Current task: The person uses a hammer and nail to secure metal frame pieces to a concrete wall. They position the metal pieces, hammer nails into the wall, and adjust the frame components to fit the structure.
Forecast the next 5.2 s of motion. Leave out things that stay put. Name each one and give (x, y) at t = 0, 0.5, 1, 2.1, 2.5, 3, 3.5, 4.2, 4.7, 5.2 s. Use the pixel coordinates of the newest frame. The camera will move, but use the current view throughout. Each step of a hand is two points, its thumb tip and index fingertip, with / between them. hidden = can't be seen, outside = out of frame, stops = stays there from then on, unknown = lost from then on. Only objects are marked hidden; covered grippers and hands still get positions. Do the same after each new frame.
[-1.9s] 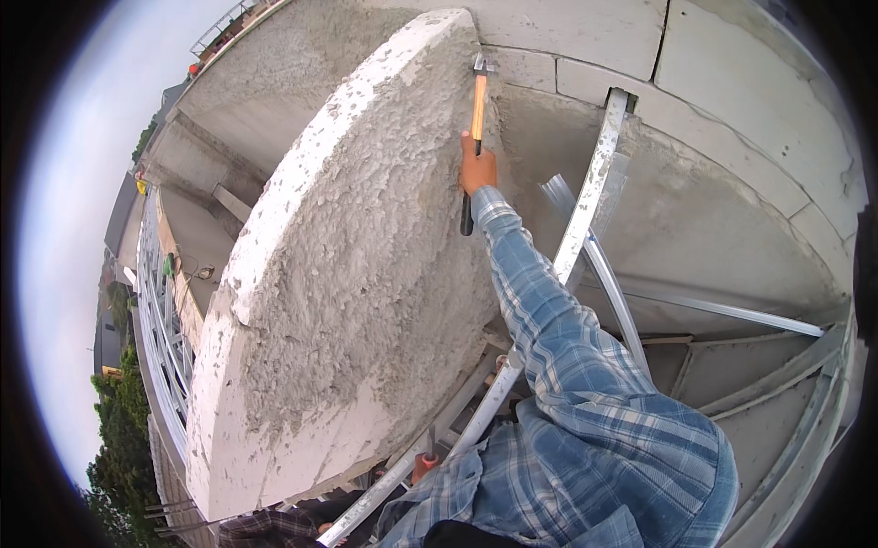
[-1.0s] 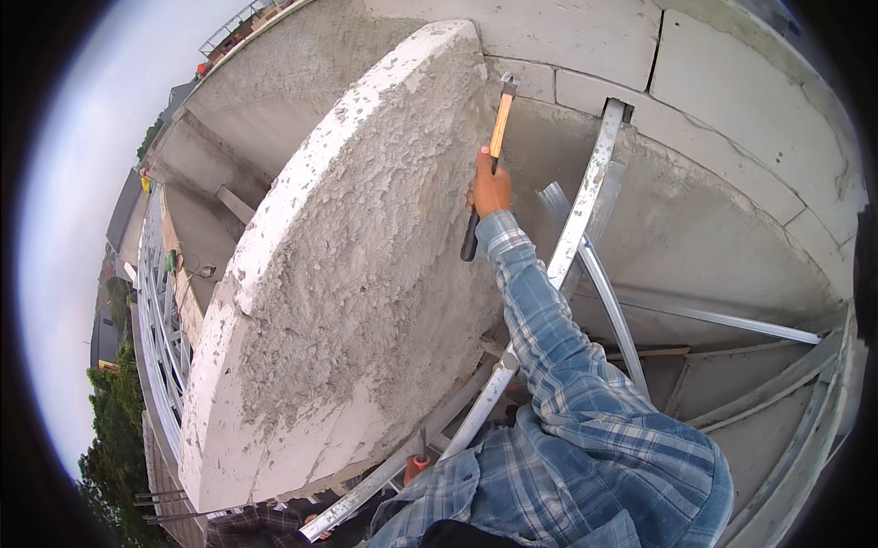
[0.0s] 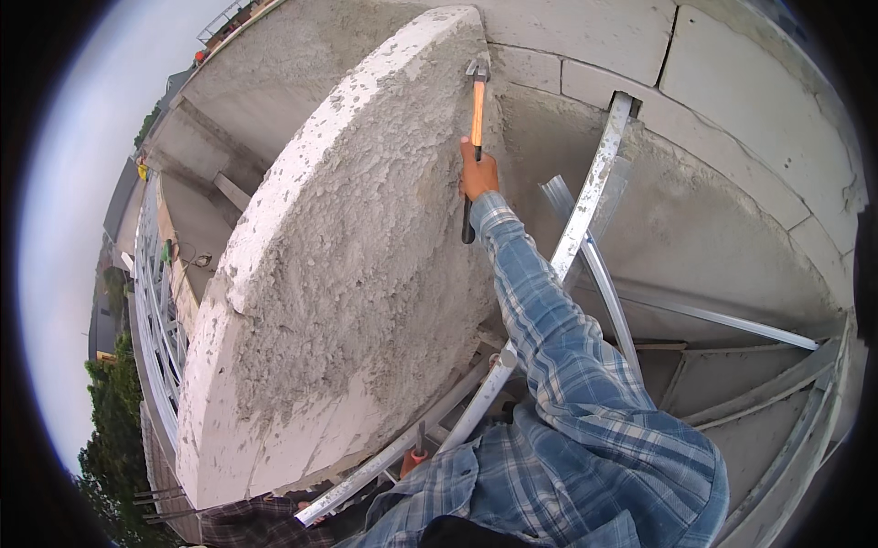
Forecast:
claw hammer with wooden handle and black grip: (477, 132) (480, 139) (492, 128) (515, 144) (509, 139) (503, 147) (478, 218) (485, 206) (464, 242) (475, 216)
left hand: (430, 455)/(417, 451) (431, 458)/(419, 453) (431, 456)/(419, 452) (432, 453)/(422, 448) (433, 455)/(423, 451) (429, 453)/(420, 451) (450, 467)/(429, 454) (461, 465)/(432, 459) (460, 463)/(435, 461) (457, 462)/(427, 461)
right hand: (473, 138)/(467, 165) (467, 144)/(459, 172) (471, 132)/(471, 156) (477, 168)/(473, 185) (481, 154)/(470, 178) (473, 159)/(472, 177) (457, 224)/(453, 224) (459, 228)/(465, 225) (448, 249)/(458, 248) (450, 231)/(454, 229)

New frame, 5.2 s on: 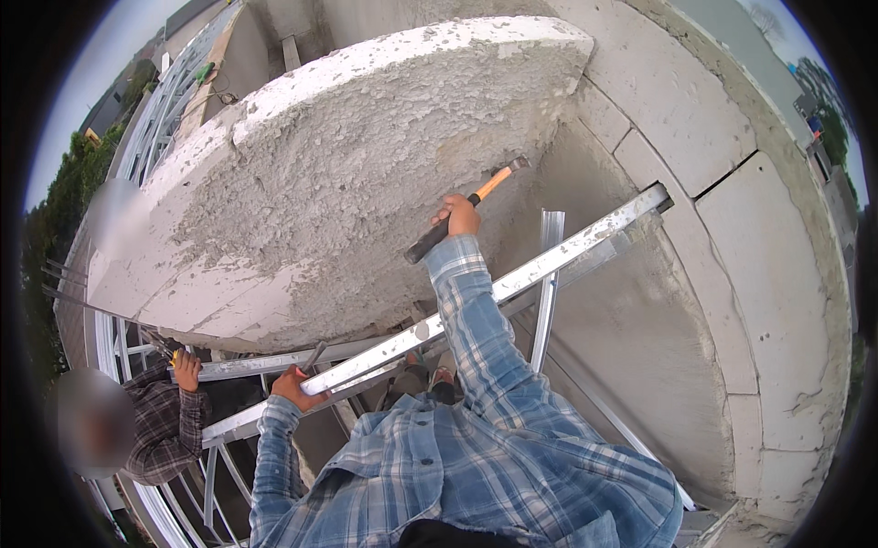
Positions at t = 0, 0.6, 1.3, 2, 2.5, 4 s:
claw hammer with wooden handle and black grip: (476, 199) (539, 147) (548, 147) (547, 144) (599, 161) (625, 229)
right hand: (448, 197)/(452, 198) (514, 145)/(520, 150) (527, 140)/(532, 142) (523, 141)/(528, 145) (563, 173)/(573, 168) (596, 228)/(606, 222)

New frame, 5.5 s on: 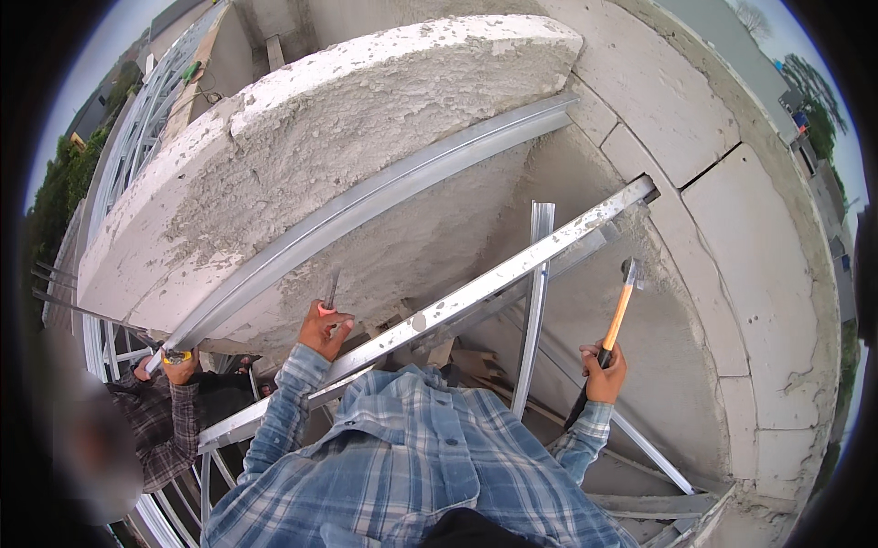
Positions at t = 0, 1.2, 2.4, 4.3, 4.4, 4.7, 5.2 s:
claw hammer with wooden handle and black grip: (612, 336) (654, 252) (633, 238) (665, 250) (671, 237) (613, 184) (617, 184)
chisel with red-orange grip: (327, 306) (597, 133) (601, 140) (611, 150) (612, 149) (612, 138) (610, 133)
left hand: (352, 328)/(348, 316) (588, 118)/(599, 126) (589, 127)/(600, 133) (599, 133)/(610, 144) (599, 132)/(611, 143) (600, 123)/(615, 133) (603, 120)/(618, 127)
right hand: (589, 353)/(598, 345) (640, 272)/(622, 277) (606, 251)/(598, 268) (644, 271)/(620, 275) (651, 255)/(627, 259) (610, 188)/(592, 202) (620, 178)/(603, 201)

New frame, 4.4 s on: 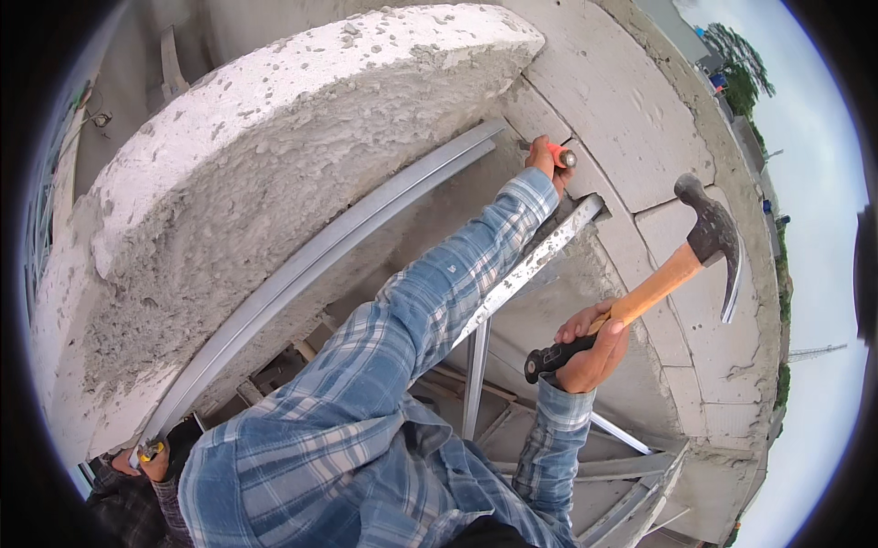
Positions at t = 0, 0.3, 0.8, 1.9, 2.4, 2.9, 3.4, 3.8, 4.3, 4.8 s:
claw hammer with wooden handle and black grip: (641, 299) (575, 229) (579, 226) (579, 212) (675, 234) (744, 224) (758, 224) (705, 169) (707, 175) (613, 174)
chisel with red-orange grip: (551, 152) (552, 139) (550, 134) (546, 128) (542, 120) (549, 110) (544, 107) (542, 105) (541, 105) (548, 109)
left hand: (538, 132)/(550, 144) (539, 123)/(556, 134) (542, 118)/(559, 127) (541, 115)/(555, 123) (534, 106)/(547, 115) (538, 96)/(550, 100) (532, 97)/(545, 100) (529, 96)/(542, 97) (522, 92)/(541, 96) (531, 98)/(543, 98)
right hand: (622, 323)/(591, 314) (574, 237)/(548, 245) (585, 222)/(560, 243) (587, 210)/(566, 234) (670, 246)/(618, 238) (742, 225)/(686, 193) (755, 227)/(700, 196) (712, 177)/(661, 175) (708, 184)/(657, 177) (606, 166)/(578, 192)

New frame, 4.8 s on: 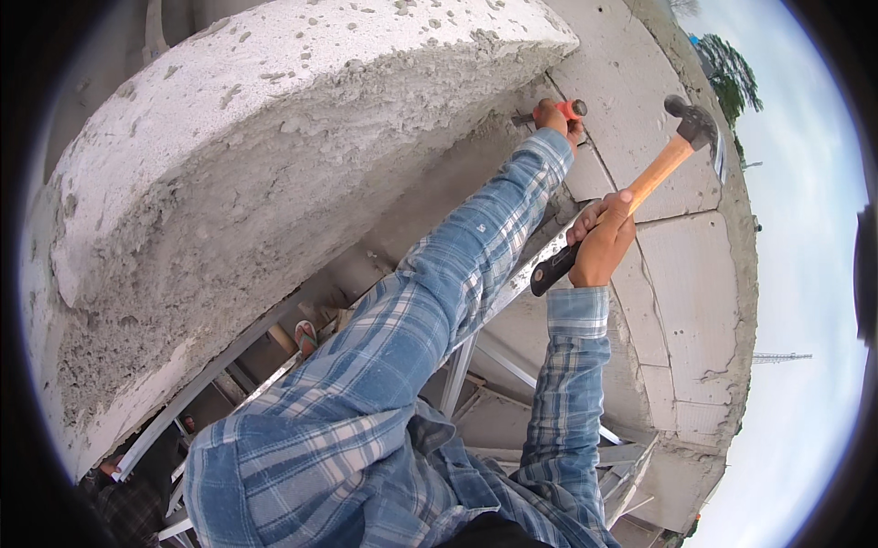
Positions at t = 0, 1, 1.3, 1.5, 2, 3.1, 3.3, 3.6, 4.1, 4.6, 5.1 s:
claw hammer with wooden handle and black grip: (634, 196) (682, 233) (667, 205) (588, 182) (602, 185) (657, 213) (579, 189) (692, 234) (698, 249) (659, 214) (674, 234)
chisel with red-orange grip: (558, 112) (554, 102) (548, 98) (548, 100) (550, 107) (539, 97) (550, 102) (555, 109) (547, 99) (549, 104) (557, 122)
left hand: (543, 99)/(555, 101) (547, 91)/(560, 96) (538, 85)/(552, 90) (535, 85)/(553, 91) (536, 88)/(554, 95) (549, 87)/(554, 95) (553, 90)/(560, 98) (557, 96)/(568, 106) (554, 89)/(557, 91) (551, 93)/(550, 95) (564, 111)/(572, 121)
right hand: (629, 188)/(597, 207) (673, 232)/(628, 230) (667, 211)/(622, 213) (608, 177)/(580, 203) (608, 176)/(581, 203) (657, 233)/(606, 223) (604, 204)/(568, 218) (682, 229)/(635, 218) (692, 233)/(648, 217) (658, 198)/(620, 202) (683, 237)/(645, 242)

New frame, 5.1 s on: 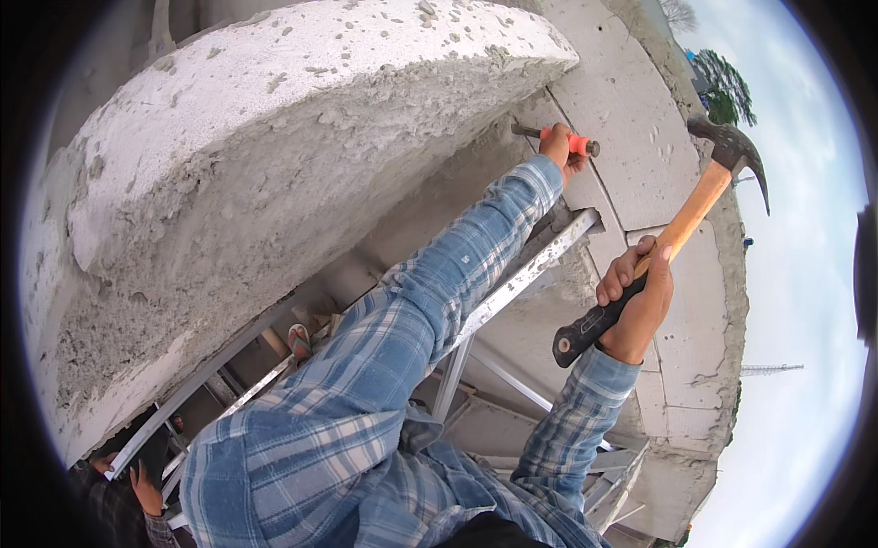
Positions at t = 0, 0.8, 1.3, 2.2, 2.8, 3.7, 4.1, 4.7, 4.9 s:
claw hammer with wooden handle and black grip: (668, 244) (691, 269) (630, 219) (665, 229) (602, 226) (568, 236) (723, 306) (563, 217) (617, 223)
chisel with red-orange grip: (561, 140) (559, 135) (558, 132) (555, 131) (532, 147) (542, 156) (549, 150) (542, 141) (541, 154)
left hand: (568, 129)/(575, 139) (559, 123)/(571, 131) (553, 118)/(567, 125) (553, 120)/(566, 127) (551, 145)/(554, 156) (554, 141)/(557, 156) (555, 138)/(563, 148) (545, 136)/(554, 142) (556, 148)/(558, 155)
right hand: (677, 246)/(641, 251) (685, 255)/(646, 245) (624, 212)/(594, 225) (662, 222)/(624, 221) (614, 237)/(581, 254) (574, 243)/(547, 257) (724, 302)/(683, 270) (593, 222)/(568, 241) (626, 225)/(595, 241)

